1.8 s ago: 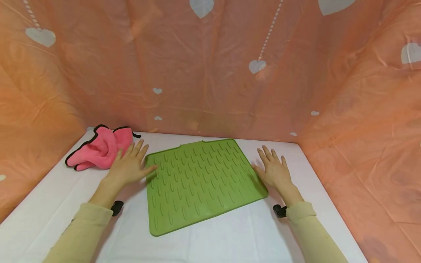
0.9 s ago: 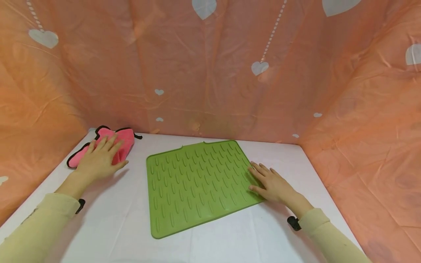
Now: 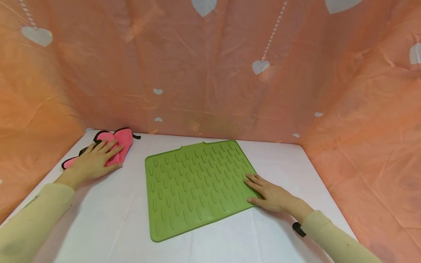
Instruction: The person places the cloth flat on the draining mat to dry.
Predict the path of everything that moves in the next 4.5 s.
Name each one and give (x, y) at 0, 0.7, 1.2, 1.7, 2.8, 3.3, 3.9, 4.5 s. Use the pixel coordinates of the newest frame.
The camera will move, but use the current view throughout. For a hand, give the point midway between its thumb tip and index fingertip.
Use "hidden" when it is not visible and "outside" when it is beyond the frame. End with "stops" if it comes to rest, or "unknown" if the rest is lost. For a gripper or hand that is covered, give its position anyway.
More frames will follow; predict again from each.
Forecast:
pink cloth with black trim: (105, 148) (107, 146) (109, 146) (114, 152) (190, 157) (202, 177) (198, 178) (196, 179)
left hand: (119, 157) (125, 150) (120, 153) (119, 138) (191, 132) (204, 156) (192, 168) (171, 162)
right hand: (244, 189) (244, 190) (244, 190) (244, 190) (244, 190) (244, 190) (244, 190) (227, 184)

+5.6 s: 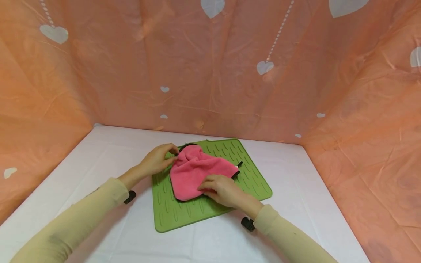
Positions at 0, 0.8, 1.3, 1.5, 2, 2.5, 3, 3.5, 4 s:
pink cloth with black trim: (199, 172) (197, 167) (197, 169) (198, 169) (200, 171) (200, 170) (199, 171) (206, 180) (207, 185)
left hand: (175, 155) (168, 151) (167, 161) (167, 162) (169, 182) (169, 190) (170, 190) (176, 209) (177, 219)
right hand: (197, 193) (224, 172) (223, 174) (224, 175) (224, 191) (223, 195) (230, 192) (248, 192) (250, 199)

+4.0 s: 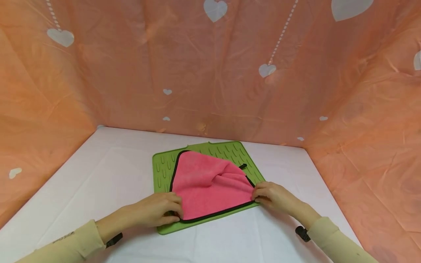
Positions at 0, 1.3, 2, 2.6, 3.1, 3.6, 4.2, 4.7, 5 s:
pink cloth with black trim: (209, 187) (210, 186) (210, 187) (206, 188) (201, 193) (202, 194) (206, 194) stops
left hand: (178, 221) (182, 157) (183, 153) (176, 157) (171, 171) stops
right hand: (252, 201) (230, 162) (225, 163) (222, 174) (220, 197) (220, 194) (237, 167) (240, 170) (239, 172)

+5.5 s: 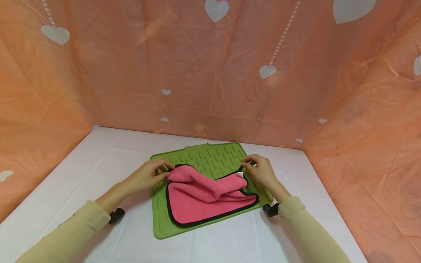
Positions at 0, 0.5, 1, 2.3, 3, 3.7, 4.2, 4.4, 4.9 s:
pink cloth with black trim: (207, 195) (206, 190) (206, 187) (208, 189) (207, 188) (207, 187) stops
left hand: (169, 172) (169, 164) (169, 157) (168, 168) (168, 158) (167, 158) (167, 155) (164, 154) (164, 160)
right hand: (240, 163) (236, 147) (233, 143) (228, 169) (228, 160) (229, 156) (228, 154) stops

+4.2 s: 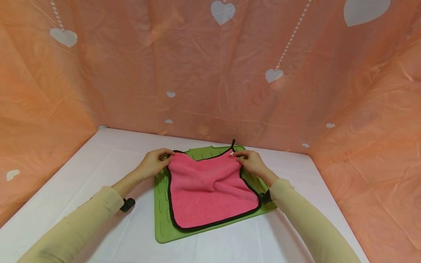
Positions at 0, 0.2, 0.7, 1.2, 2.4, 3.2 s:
left hand: (170, 157) (168, 156) (168, 162) (167, 165) (191, 208) unknown
right hand: (232, 157) (233, 155) (230, 156) (234, 157) (242, 177) (217, 179)

